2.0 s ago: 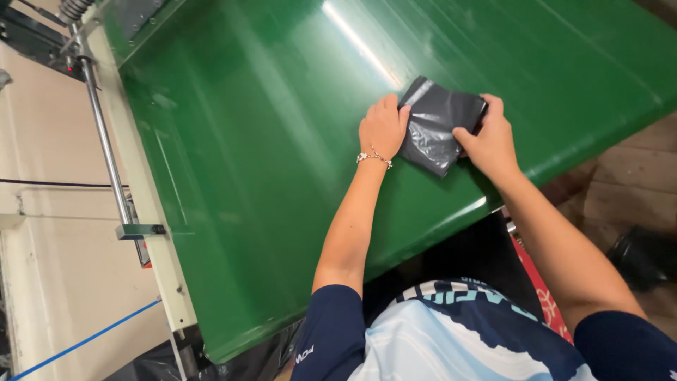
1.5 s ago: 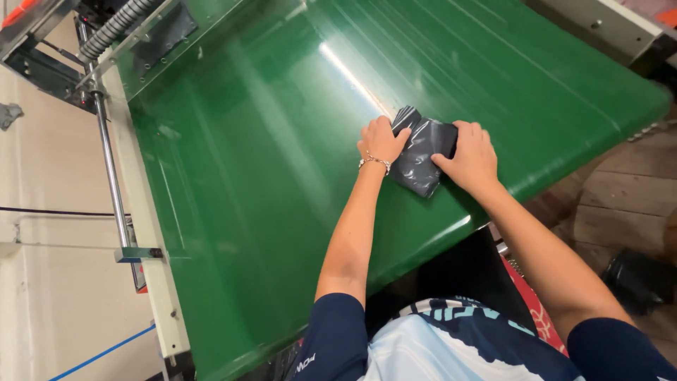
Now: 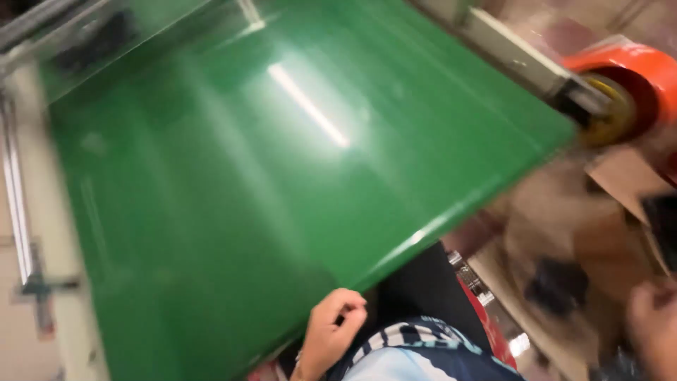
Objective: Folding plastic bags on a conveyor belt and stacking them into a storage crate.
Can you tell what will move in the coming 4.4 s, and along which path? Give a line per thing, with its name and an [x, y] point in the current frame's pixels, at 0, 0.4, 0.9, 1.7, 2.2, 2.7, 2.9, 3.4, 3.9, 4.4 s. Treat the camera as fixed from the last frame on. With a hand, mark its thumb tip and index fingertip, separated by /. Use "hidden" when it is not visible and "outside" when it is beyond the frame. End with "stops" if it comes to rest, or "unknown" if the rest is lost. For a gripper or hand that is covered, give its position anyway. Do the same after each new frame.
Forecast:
left hand: [359, 309]/[364, 307] [323, 379]/outside [299, 369]/[275, 361] [258, 363]/[253, 355] outside outside outside outside [244, 331]/[222, 325] [217, 359]/[193, 352]
right hand: [648, 289]/[651, 288] [463, 271]/[462, 271] [434, 279]/[419, 258] [403, 235]/[399, 227] [438, 291]/[436, 283] unknown

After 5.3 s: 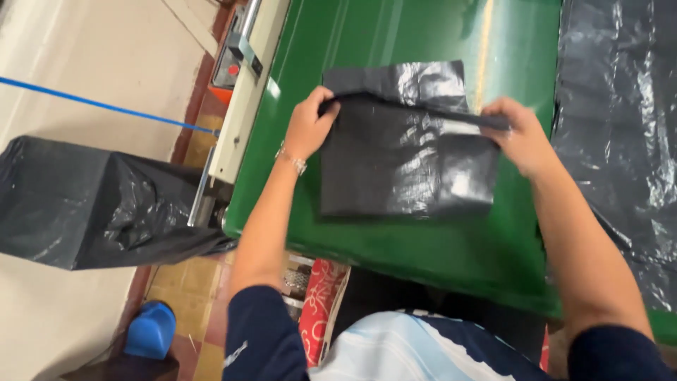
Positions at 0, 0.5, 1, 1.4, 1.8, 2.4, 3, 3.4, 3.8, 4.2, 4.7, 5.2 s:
matte black plastic bag: [407, 148] [402, 134] [401, 139] [392, 173] [390, 172] [406, 187] [402, 182] [391, 184] stops
glossy black plastic bag: [622, 138] [622, 138] [622, 138] [622, 138] [622, 138] [622, 138] [622, 138] outside outside outside outside [630, 174]
left hand: [337, 109]/[334, 107] [339, 86]/[332, 78] [321, 96]/[357, 112] [329, 150]/[312, 136] [381, 176]/[364, 137] [377, 223]/[365, 228] [398, 180]/[398, 152] [614, 210]/[604, 176] [582, 247]/[560, 237] [541, 277]/[580, 216] [567, 275]/[566, 259] [544, 120]/[530, 119]
right hand: [498, 138]/[484, 120] [449, 83]/[465, 54] [448, 101]/[447, 87] [448, 199]/[444, 194] [390, 176]/[410, 136] [368, 234]/[364, 218] [576, 248]/[579, 237] [668, 226]/outside [671, 228]/outside outside outside [672, 174]/outside

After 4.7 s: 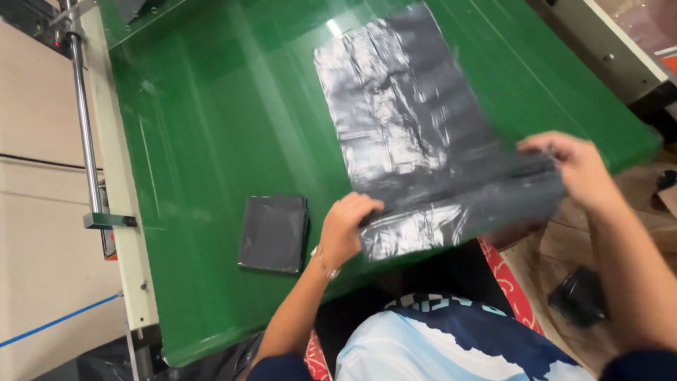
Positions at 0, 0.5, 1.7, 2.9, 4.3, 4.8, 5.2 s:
glossy black plastic bag: [418, 138] [404, 119] [402, 111] [409, 148] [422, 157] [450, 157] [464, 156]
left hand: [384, 226]/[383, 212] [338, 112]/[334, 116] [356, 102]/[364, 98] [328, 167]/[337, 156] [394, 211]/[388, 211] [410, 132]/[407, 152] [414, 138]/[415, 136]
right hand: [540, 157]/[520, 150] [453, 83]/[459, 77] [429, 65]/[440, 31] [471, 117]/[461, 109] [398, 216]/[391, 190] [462, 171]/[457, 173] [476, 184]/[476, 173]

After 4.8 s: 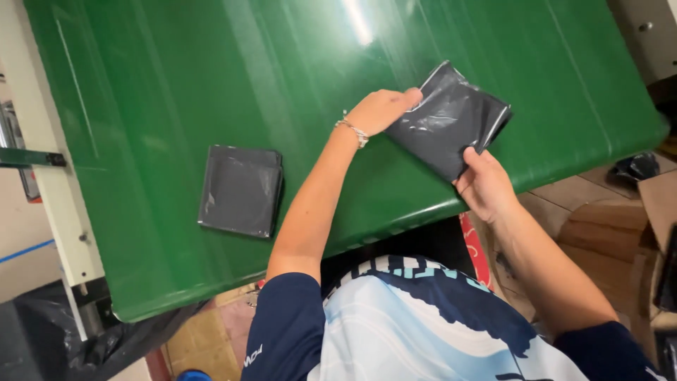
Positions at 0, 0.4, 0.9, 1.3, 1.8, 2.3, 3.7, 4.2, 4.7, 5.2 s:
matte black plastic bag: [241, 190] [241, 190] [228, 180] [252, 163] [206, 194] hidden hidden hidden hidden hidden
glossy black plastic bag: [450, 120] [459, 126] [295, 177] [307, 165] [233, 171] [243, 164] outside outside hidden hidden
left hand: [419, 89]/[407, 110] [420, 96]/[421, 94] [201, 187]/[190, 178] [214, 165]/[199, 169] [169, 162]/[185, 174] [230, 158]/[200, 157] [428, 264]/[433, 259] [415, 266]/[416, 260] [370, 257]/[370, 251] [367, 251]/[362, 244]
right hand: [466, 142]/[460, 144] [482, 161]/[482, 148] [317, 172]/[312, 152] [327, 161]/[320, 132] [257, 164]/[255, 148] [238, 217]/[231, 176] outside outside unknown

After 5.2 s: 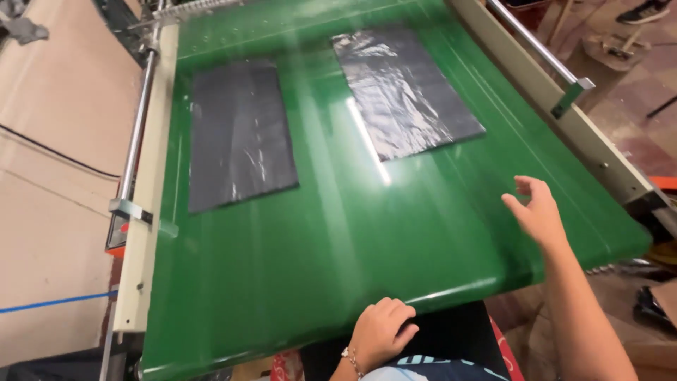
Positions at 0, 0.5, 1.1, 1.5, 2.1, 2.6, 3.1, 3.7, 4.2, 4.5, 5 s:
glossy black plastic bag: [404, 92] [435, 158] [465, 156] [447, 161] [424, 163] [420, 159] [426, 160] [426, 192] [445, 205] [427, 205] [439, 207]
left hand: [415, 327]/[410, 321] [444, 314]/[445, 283] [454, 269]/[440, 255] [399, 287]/[399, 281] [363, 146]/[356, 154] [366, 149]/[356, 144] [428, 186]/[422, 177] [352, 183]/[348, 188] [422, 213]/[411, 186] [392, 237]/[371, 200] [415, 251]/[406, 254]
right hand: [507, 200]/[519, 181] [518, 228]/[552, 226] [531, 190]/[539, 167] [551, 286]/[528, 250] [458, 145]/[465, 143] [448, 145]/[459, 132] [442, 147]/[444, 137] [480, 215]/[468, 213] [402, 199]/[406, 178] [444, 196]/[460, 168] [412, 266]/[405, 249]

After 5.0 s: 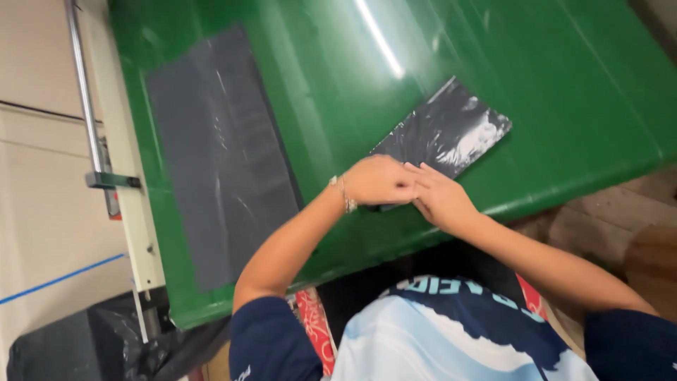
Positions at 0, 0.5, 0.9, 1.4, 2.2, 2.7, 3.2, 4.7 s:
glossy black plastic bag: [439, 138] [456, 134] [447, 129] stops
matte black plastic bag: [220, 157] [220, 157] [220, 157] [220, 157] [233, 184] [246, 186] [267, 178] [280, 161]
left hand: [414, 192]/[404, 194] [422, 121]/[406, 127] [390, 157]/[367, 151] [315, 266]/[280, 231] [267, 254]/[240, 238] [225, 276]/[225, 265] [198, 236]/[198, 234] [168, 186]/[213, 166]
right hand: [413, 203]/[404, 185] [475, 145]/[471, 144] [479, 185]/[484, 178] [304, 220]/[291, 195] [271, 213]/[263, 219] [288, 228]/[285, 229] [344, 178]/[335, 172] [278, 118]/[272, 117]

